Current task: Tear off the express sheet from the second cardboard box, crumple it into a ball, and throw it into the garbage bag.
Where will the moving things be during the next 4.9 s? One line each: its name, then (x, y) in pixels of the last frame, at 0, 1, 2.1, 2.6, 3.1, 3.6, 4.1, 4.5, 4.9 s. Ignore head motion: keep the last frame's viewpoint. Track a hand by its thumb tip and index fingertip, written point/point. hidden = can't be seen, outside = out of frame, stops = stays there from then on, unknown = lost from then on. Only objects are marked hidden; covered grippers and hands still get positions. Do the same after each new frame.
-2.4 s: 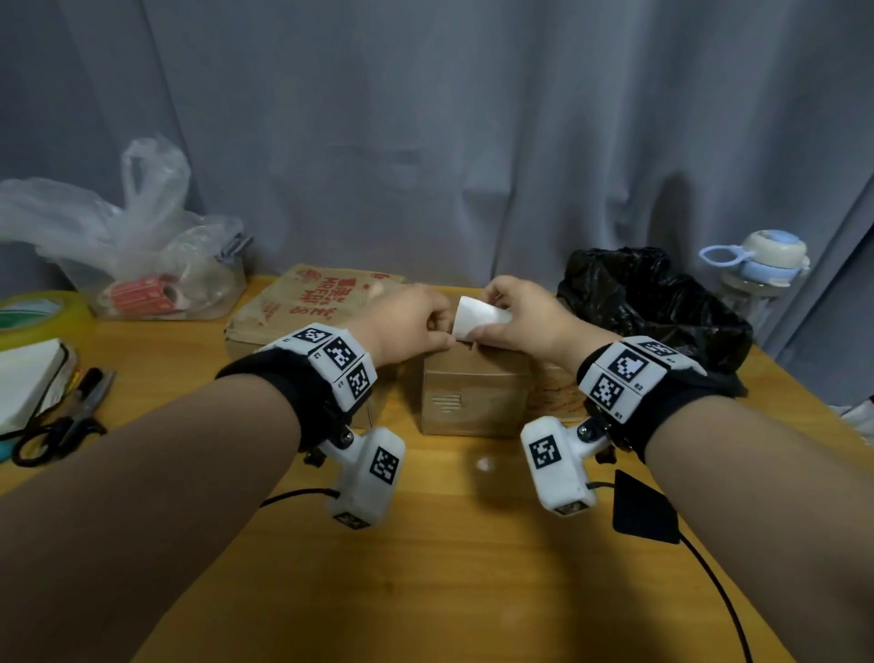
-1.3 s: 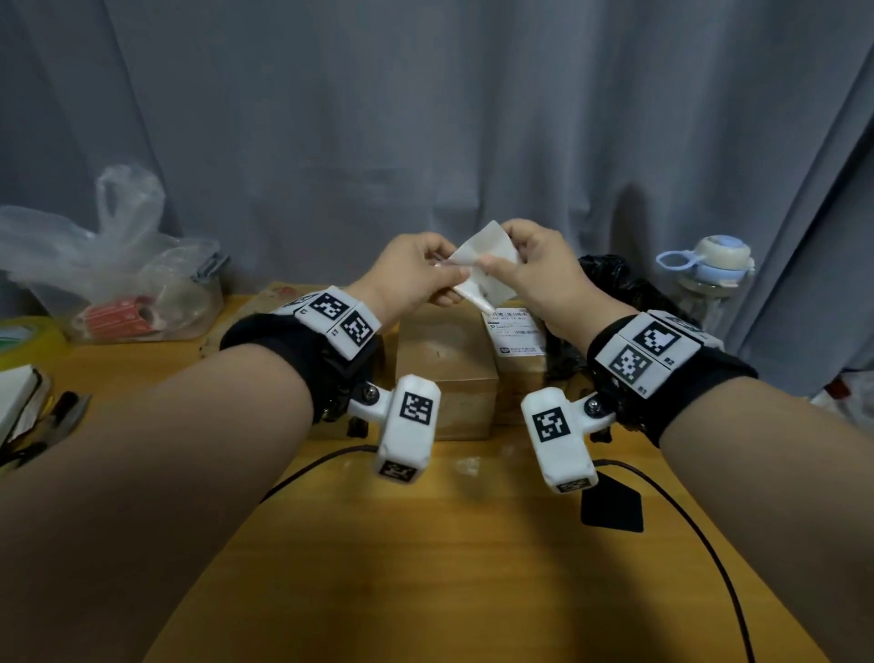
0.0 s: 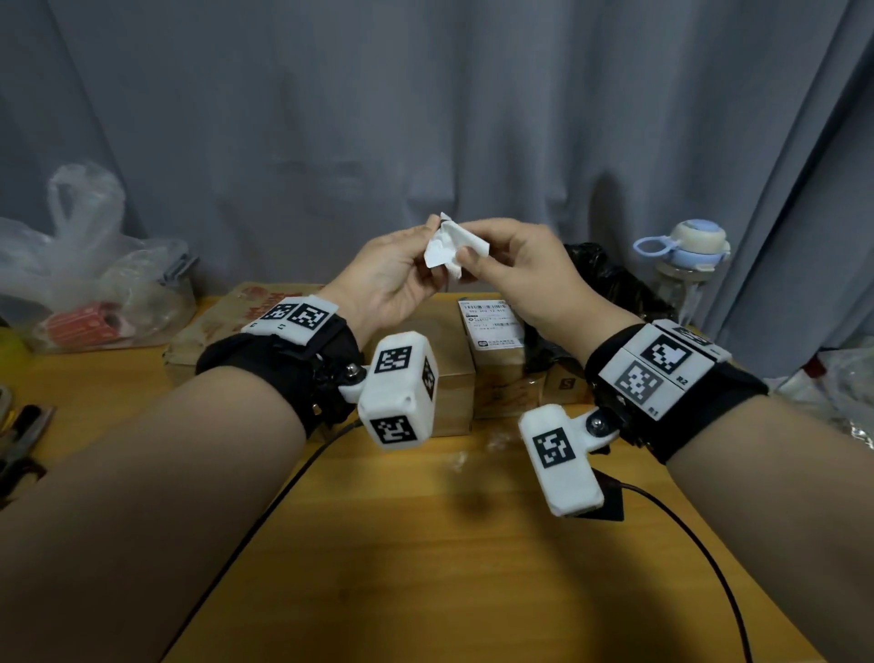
white express sheet (first label): (452, 246) (503, 410) (486, 453) (486, 453) (486, 453) (486, 453) (486, 453) (491, 450) (500, 342)
plain brown cardboard box: (445, 358) (445, 358) (423, 368) (422, 367) (429, 369) (421, 370) (430, 382) stops
left hand: (438, 217)/(451, 228) (441, 303)/(441, 329) (422, 335)/(417, 312) (424, 338)/(432, 319) (439, 333)/(420, 304) (411, 367)/(429, 359) (433, 334)/(441, 327) (448, 349)/(453, 338) (443, 326)/(449, 316)
right hand: (456, 252)/(445, 225) (510, 408)/(503, 406) (434, 365)/(429, 317) (433, 368)/(448, 307) (430, 359)/(449, 319) (429, 359)/(464, 336) (465, 356)/(467, 345) (476, 443)/(475, 411) (504, 329)/(498, 324)

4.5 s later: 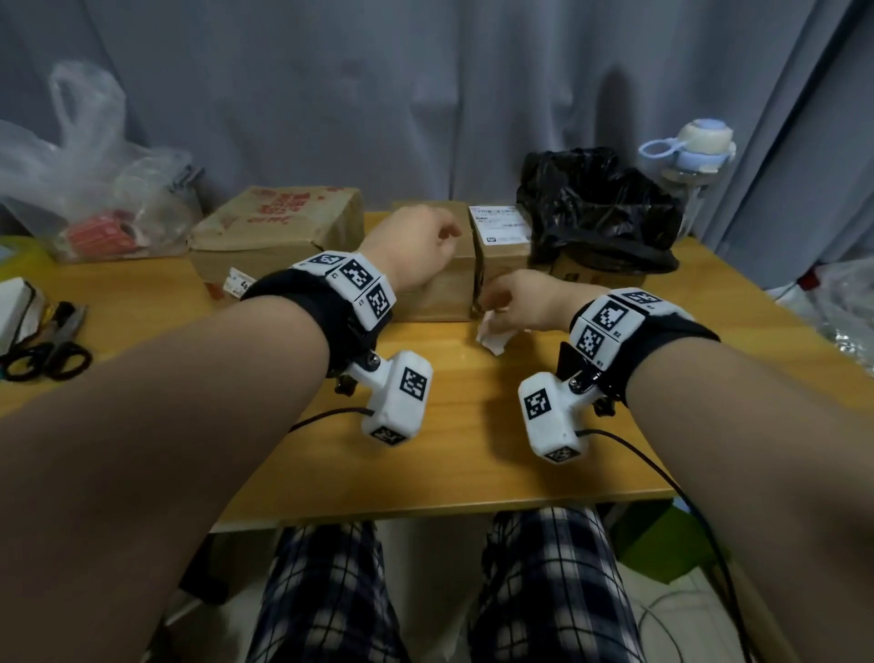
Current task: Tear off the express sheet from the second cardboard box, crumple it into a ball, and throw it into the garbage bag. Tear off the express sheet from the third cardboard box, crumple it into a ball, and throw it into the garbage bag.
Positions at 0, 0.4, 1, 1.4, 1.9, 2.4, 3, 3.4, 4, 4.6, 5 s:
white express sheet (first label): (493, 332) (503, 223) hidden hidden hidden hidden hidden hidden hidden hidden hidden
narrow taped cardboard box: (503, 254) (503, 254) (503, 254) (503, 254) (483, 255) (480, 297) (482, 314) (481, 324) (456, 347) stops
left hand: (453, 233)/(458, 227) (449, 213)/(454, 208) (494, 217)/(494, 206) (483, 255)/(491, 234) (443, 259)/(458, 236) (444, 232)/(439, 228) (456, 268)/(438, 245) (450, 247)/(444, 248) (481, 302)/(476, 273) (499, 331)/(478, 284) (492, 303)/(466, 286)
right hand: (480, 326)/(479, 303) (507, 213)/(502, 209) (593, 183)/(593, 158) (526, 179)/(511, 165) (465, 280)/(486, 247) (461, 273)/(468, 263) (462, 279)/(479, 237) (462, 288)/(488, 251) (483, 301)/(489, 265) (492, 279)/(480, 274) (476, 278)/(480, 281)

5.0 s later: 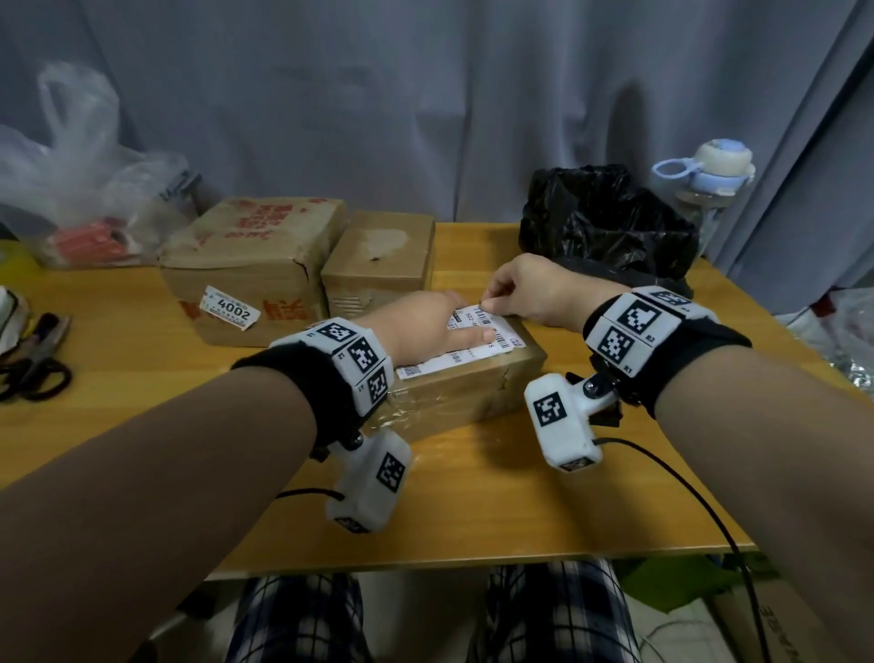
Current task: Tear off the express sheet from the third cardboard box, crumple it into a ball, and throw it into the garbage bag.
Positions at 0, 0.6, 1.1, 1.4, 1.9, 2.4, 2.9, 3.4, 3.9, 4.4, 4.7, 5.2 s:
narrow taped cardboard box: (453, 373) (461, 372) (465, 372) (462, 373) (461, 374) (466, 381) (467, 381) (455, 376) (465, 365) (473, 359) stops
white printed express sheet with QR code: (467, 340) (467, 340) (467, 340) (467, 340) (467, 340) (467, 340) (467, 340) (467, 340) (467, 340) (467, 340) (494, 315) (494, 312)
left hand: (495, 333)/(468, 310) (506, 346)/(465, 325) (502, 378)/(489, 327) (495, 374)/(488, 304) (496, 371)/(488, 301) (514, 368)/(532, 346) (514, 371)/(526, 344) (512, 342)/(496, 313) (485, 317)/(457, 283) (462, 312)/(462, 312) (463, 333)/(464, 312) (475, 338)/(455, 329)
right hand: (479, 303)/(482, 307) (497, 317)/(497, 317) (520, 347)/(508, 345) (513, 347)/(504, 346) (510, 327)/(497, 327) (521, 331)/(505, 317) (520, 332)/(503, 318) (501, 332)/(498, 312) (483, 337)/(484, 322) (501, 345)/(496, 343) (503, 329)/(497, 340) (499, 334)/(493, 340)

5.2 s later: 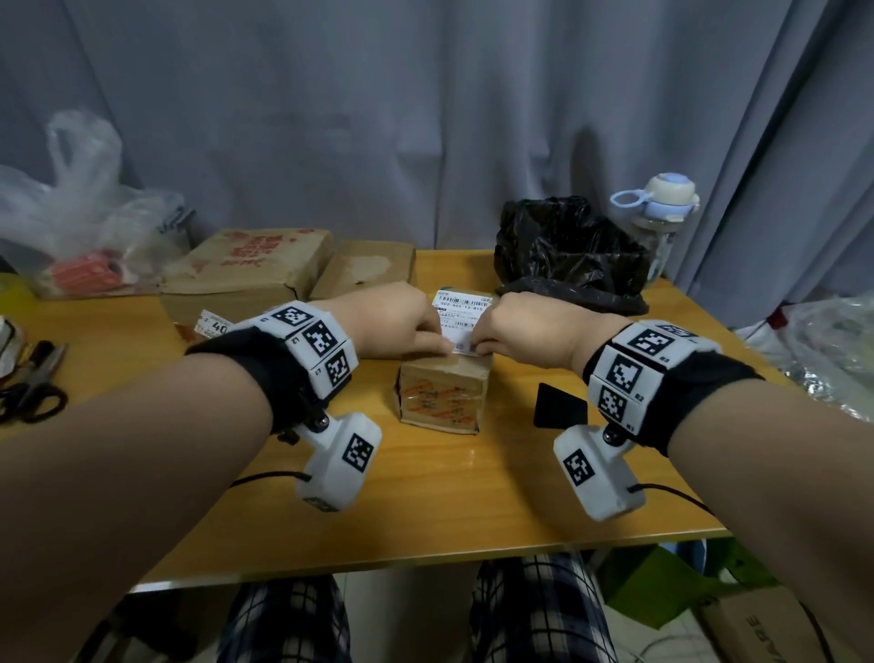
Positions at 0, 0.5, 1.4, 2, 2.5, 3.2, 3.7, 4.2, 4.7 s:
narrow taped cardboard box: (448, 369) (445, 363) (439, 365) (441, 365) (444, 363) (440, 363) (428, 371) (430, 368) (432, 363)
white printed express sheet with QR code: (460, 320) (455, 319) (441, 316) (459, 318) (454, 306) (443, 286) (409, 312) (414, 313) (420, 307)
left hand: (452, 351)/(434, 344) (454, 370)/(441, 329) (451, 367)/(444, 328) (455, 346)/(439, 333) (455, 345)/(443, 326) (448, 327)/(443, 333) (445, 353)/(428, 329) (446, 350)/(429, 313) (413, 333)/(419, 323)
right hand: (474, 347)/(469, 353) (475, 336)/(465, 339) (474, 338)/(475, 338) (468, 338)/(471, 340) (467, 327)/(472, 330) (453, 339)/(460, 338) (438, 326)/(446, 331) (433, 313)/(446, 318) (427, 319)/(433, 311)

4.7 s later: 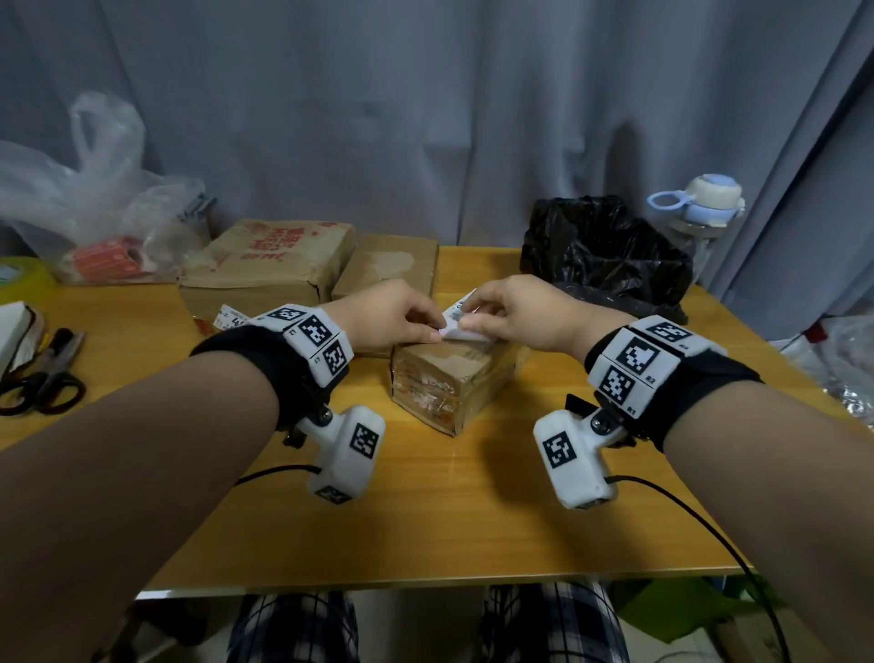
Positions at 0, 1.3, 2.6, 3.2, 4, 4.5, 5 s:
left hand: (439, 337)/(445, 327) (439, 348)/(443, 318) (442, 344)/(423, 347) (441, 344)/(422, 343) (467, 382)/(426, 331) (458, 384)/(424, 325) (458, 384)/(428, 322)
right hand: (456, 325)/(460, 315) (447, 323)/(466, 324) (440, 313)/(463, 319) (431, 305)/(473, 325) (458, 309)/(478, 323) (458, 305)/(479, 320) (465, 301)/(484, 314)

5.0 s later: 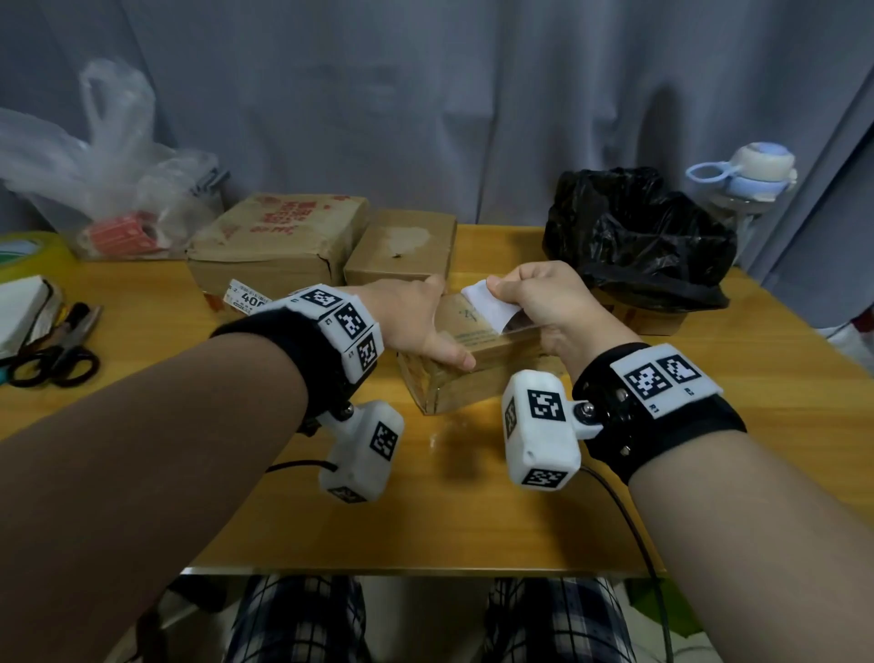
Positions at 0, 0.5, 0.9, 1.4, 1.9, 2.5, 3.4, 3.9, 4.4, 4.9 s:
white printed express sheet with QR code: (492, 305) (488, 307) (484, 307) (493, 308) (504, 305) (519, 303) (503, 281) (480, 290) (497, 304) (513, 304)
left hand: (475, 367)/(444, 301) (482, 355)/(447, 321) (474, 358)/(428, 322) (475, 359)/(431, 319) (474, 359)/(437, 318) (472, 356)/(443, 316) (504, 341)/(464, 278) (498, 350)/(461, 297) (495, 351)/(459, 289) (495, 355)/(463, 290)
right hand: (484, 278)/(504, 292) (449, 293)/(477, 309) (478, 288)/(503, 308) (490, 282)/(517, 304) (504, 271)/(523, 297) (526, 260)/(541, 289) (509, 235)/(526, 259) (457, 297)/(498, 313) (507, 263)/(525, 293) (535, 262)/(548, 291)

